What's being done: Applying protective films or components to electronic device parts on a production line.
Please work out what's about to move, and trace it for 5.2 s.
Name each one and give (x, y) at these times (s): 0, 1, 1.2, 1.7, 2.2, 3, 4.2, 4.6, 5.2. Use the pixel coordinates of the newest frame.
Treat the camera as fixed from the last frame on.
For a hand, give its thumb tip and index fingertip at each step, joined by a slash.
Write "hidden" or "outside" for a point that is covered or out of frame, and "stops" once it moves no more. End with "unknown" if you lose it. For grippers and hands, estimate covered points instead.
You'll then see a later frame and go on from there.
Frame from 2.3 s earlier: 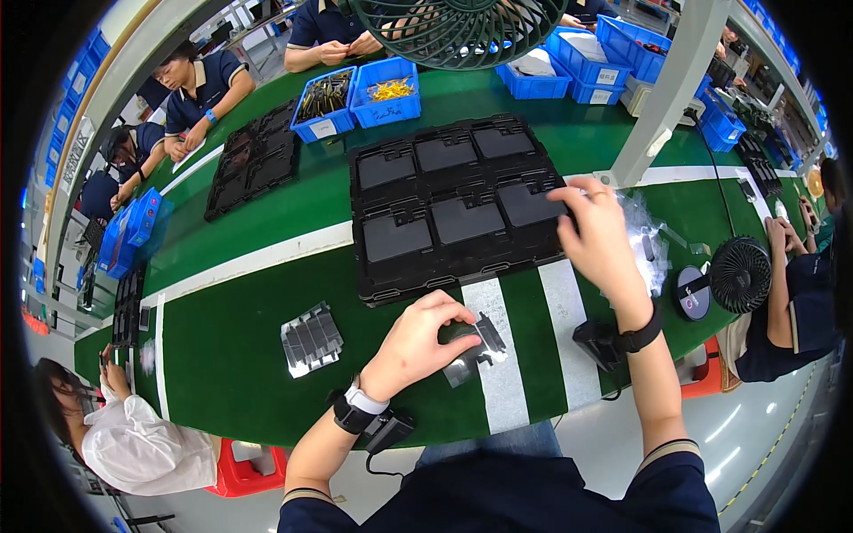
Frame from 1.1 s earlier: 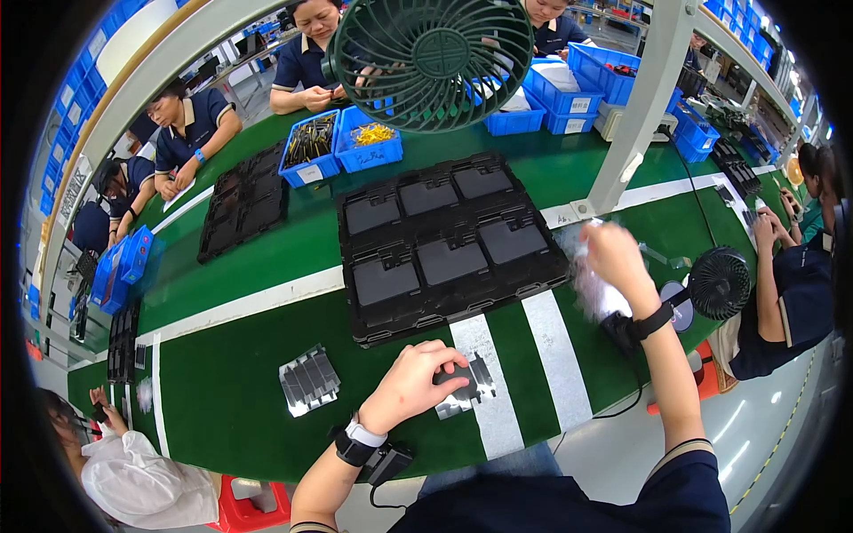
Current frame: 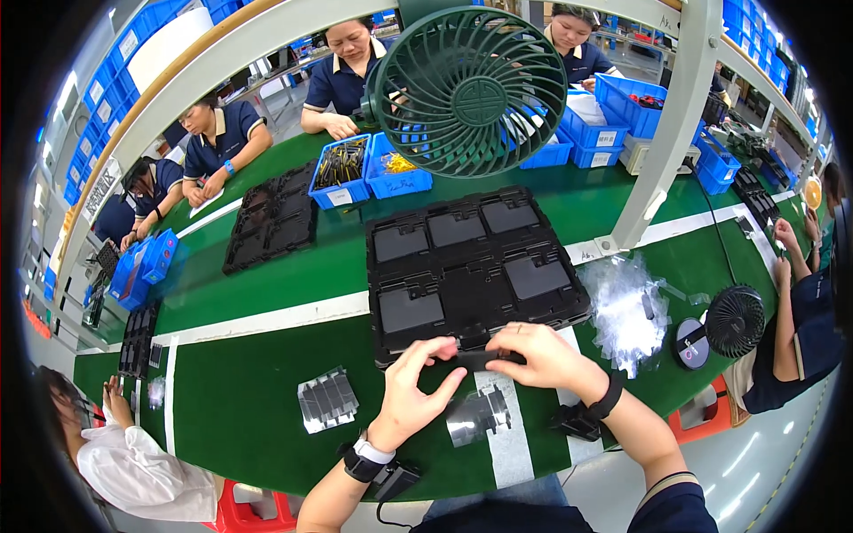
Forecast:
flat black L-shaped battery: (480, 360) (474, 359) (476, 353) (476, 353) (486, 350) (488, 352) (527, 414) (549, 423) (544, 432)
clear film sheet with black adhesive strips: (477, 416) (477, 416) (477, 416) (477, 416) (477, 416) (477, 416) (479, 413) (489, 425) (496, 435)
left hand: (457, 367)/(449, 342) (465, 364)/(461, 356) (465, 358)/(461, 349) (466, 359)/(461, 349) (471, 355)/(466, 345) (472, 357)/(469, 346) (485, 398)/(489, 379) (494, 428)/(494, 405) (500, 438)/(499, 412)
right hand: (491, 365)/(491, 350) (484, 361)/(489, 352) (483, 355)/(485, 345) (485, 356)/(491, 347) (493, 350)/(499, 345) (496, 348)/(499, 343) (529, 418)/(521, 372) (538, 444)/(541, 417) (544, 471)/(531, 423)

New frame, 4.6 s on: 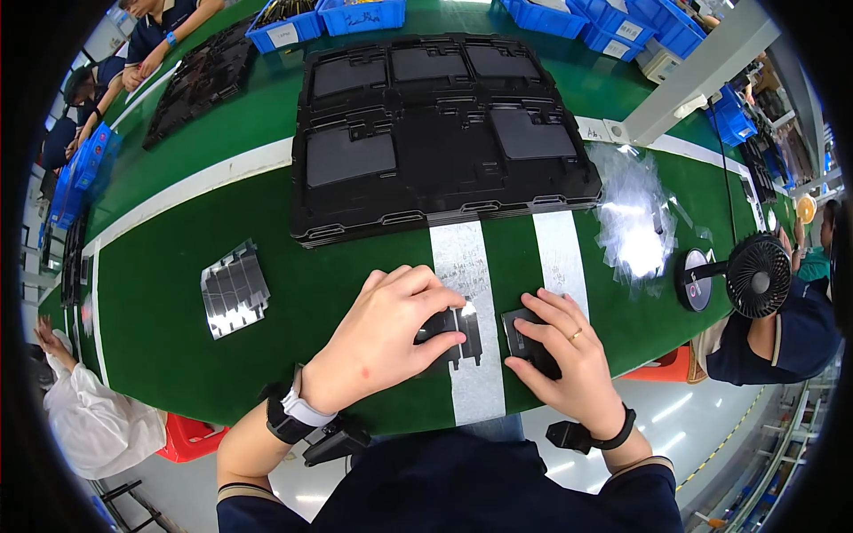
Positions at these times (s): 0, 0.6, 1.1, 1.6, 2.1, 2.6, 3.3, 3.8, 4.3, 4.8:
flat black L-shaped battery: (530, 341) (527, 358) (518, 361) (520, 355) (523, 348) (426, 239) (418, 265) (432, 288) (426, 286) (429, 261)
clear film sheet with black adhesive strips: (449, 333) (457, 348) (456, 352) (456, 353) (474, 326) (374, 188) (385, 217) (424, 189) (437, 191) (456, 199)
left hand: (455, 340)/(459, 307) (463, 355)/(465, 318) (464, 358)/(467, 320) (462, 359)/(467, 320) (469, 361)/(471, 337) (415, 267)/(407, 249) (400, 261)/(387, 239) (418, 282)/(405, 258) (416, 278)/(414, 253) (422, 284)/(422, 257)
right hand: (510, 367)/(519, 330) (518, 405)/(508, 339) (509, 409)/(497, 346) unknown

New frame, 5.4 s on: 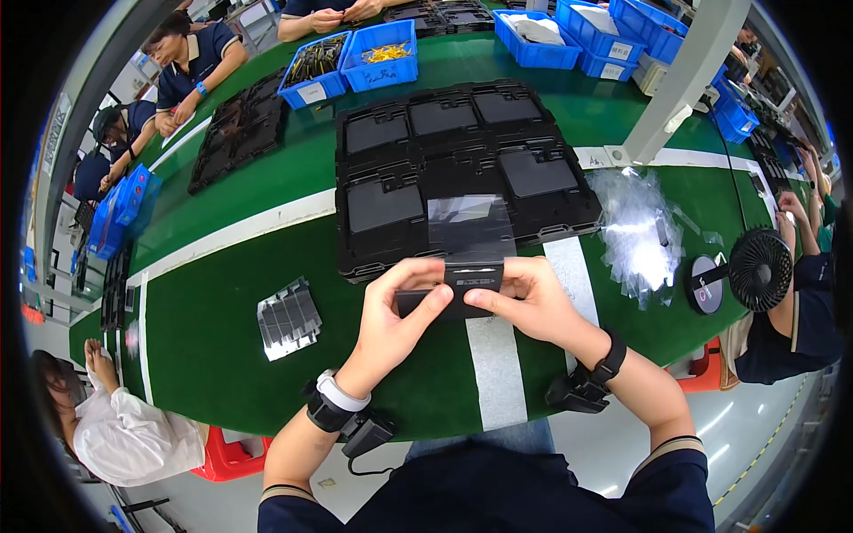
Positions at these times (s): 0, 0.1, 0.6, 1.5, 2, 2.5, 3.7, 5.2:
flat black L-shaped battery: (453, 293) (449, 296) (449, 296) (444, 302) (442, 316) (468, 298) (494, 205) (460, 185)
clear film sheet with black adhesive strips: (471, 229) (467, 248) (472, 240) (476, 241) (476, 249) (471, 225) (530, 249) (466, 298)
left hand: (448, 293)/(446, 287) (445, 292)/(443, 287) (440, 284)/(434, 284) (442, 292)/(434, 290) (441, 291)/(431, 288) (431, 282)/(438, 254) (439, 286)/(429, 246) (452, 307)/(451, 286)
right hand: (467, 301)/(457, 281) (472, 293)/(462, 278) (481, 282)/(469, 258) (479, 288)/(469, 288) (493, 320)/(470, 305) (475, 289)/(474, 284) (519, 218)/(512, 224) (487, 287)/(478, 274)

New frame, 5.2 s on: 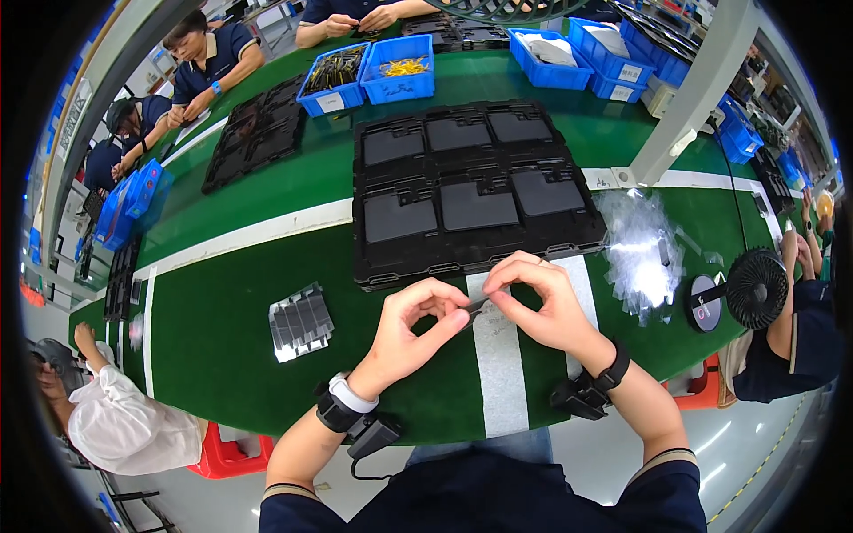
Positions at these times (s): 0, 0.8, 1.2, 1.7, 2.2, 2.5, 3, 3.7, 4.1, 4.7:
flat black L-shaped battery: (400, 216) (400, 216) (400, 216) (400, 216) (400, 216) (395, 222) (470, 296) (467, 298) (467, 299) (482, 307)
clear film sheet with black adhesive strips: (475, 309) (459, 330) (472, 330) (473, 338) (482, 349) (479, 350) stops
left hand: (461, 317)/(461, 297) (473, 320)/(475, 307) (484, 326)/(478, 293) (478, 340)/(478, 322) (484, 350)/(482, 332) (486, 347)/(479, 333) (464, 300)/(449, 268) (451, 296)/(448, 286) (453, 297)/(452, 284) (468, 311)/(471, 313)
right hand: (495, 300)/(487, 287) (485, 310)/(487, 302) (633, 206)/(639, 190) (506, 245)/(510, 210) (432, 231)/(437, 194) (413, 235)/(410, 199) (487, 302)/(482, 282) (483, 296)/(489, 286) (478, 296)/(481, 279) (488, 306)/(479, 267)

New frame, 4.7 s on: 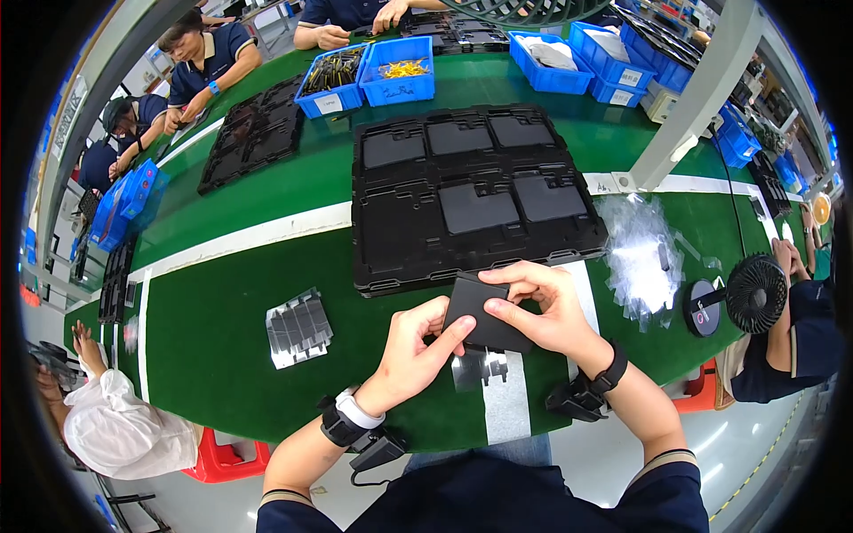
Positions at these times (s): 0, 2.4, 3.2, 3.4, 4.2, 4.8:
flat black L-shaped battery: (485, 314) (536, 384) (475, 309) (455, 309) (467, 317) (476, 335)
clear film sheet with black adhesive strips: (480, 368) (486, 380) (441, 272) (470, 268) (471, 277) (476, 269)
left hand: (471, 318)/(473, 320) (489, 391)/(489, 367) (468, 319)/(459, 292) (451, 305)/(443, 285) (460, 312)/(445, 297) (470, 324)/(457, 306)
right hand: (490, 313)/(482, 274) (537, 429)/(525, 379) (470, 345)/(489, 256) (488, 311)/(486, 279) (502, 299)/(506, 292) (499, 303)/(499, 305)

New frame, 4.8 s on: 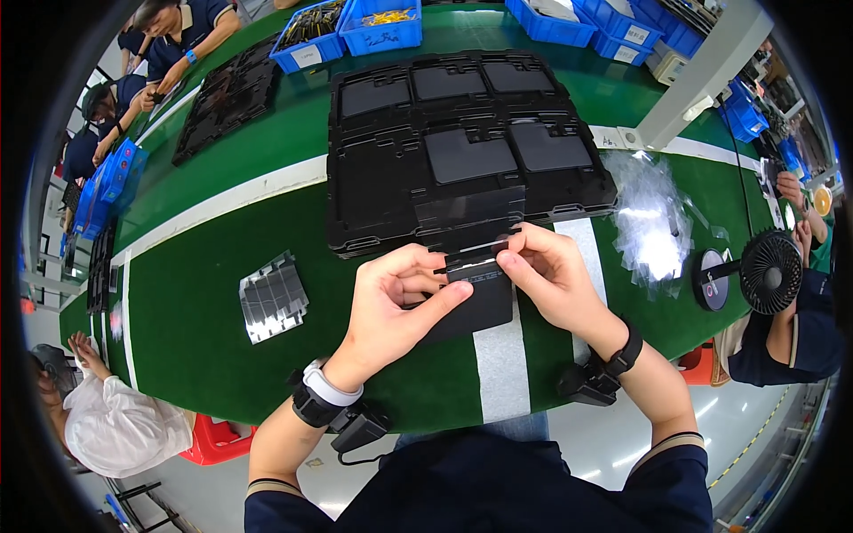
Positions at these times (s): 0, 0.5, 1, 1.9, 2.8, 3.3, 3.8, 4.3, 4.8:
flat black L-shaped battery: (469, 301) (462, 299) (464, 294) (465, 281) (464, 287) (434, 262) (449, 264) (453, 288) (454, 282)
clear film sheet with black adhesive strips: (469, 224) (467, 210) (465, 205) (472, 221) (464, 225) (493, 200) (448, 314) stops
left hand: (462, 288)/(447, 268) (438, 264)/(448, 257) (436, 262)/(446, 255) (447, 280)/(441, 271) (444, 278)/(435, 271) (427, 251)/(425, 244) (425, 247)/(427, 249) (444, 264)/(440, 266) (444, 268)/(439, 263)
right hand: (495, 263)/(495, 266) (485, 293)/(466, 270) (487, 284)/(467, 264) (481, 285)/(478, 271) (471, 297)/(462, 280) (521, 236)/(524, 248) (493, 275)/(485, 220) (492, 286)/(468, 253) (502, 262)/(482, 247)

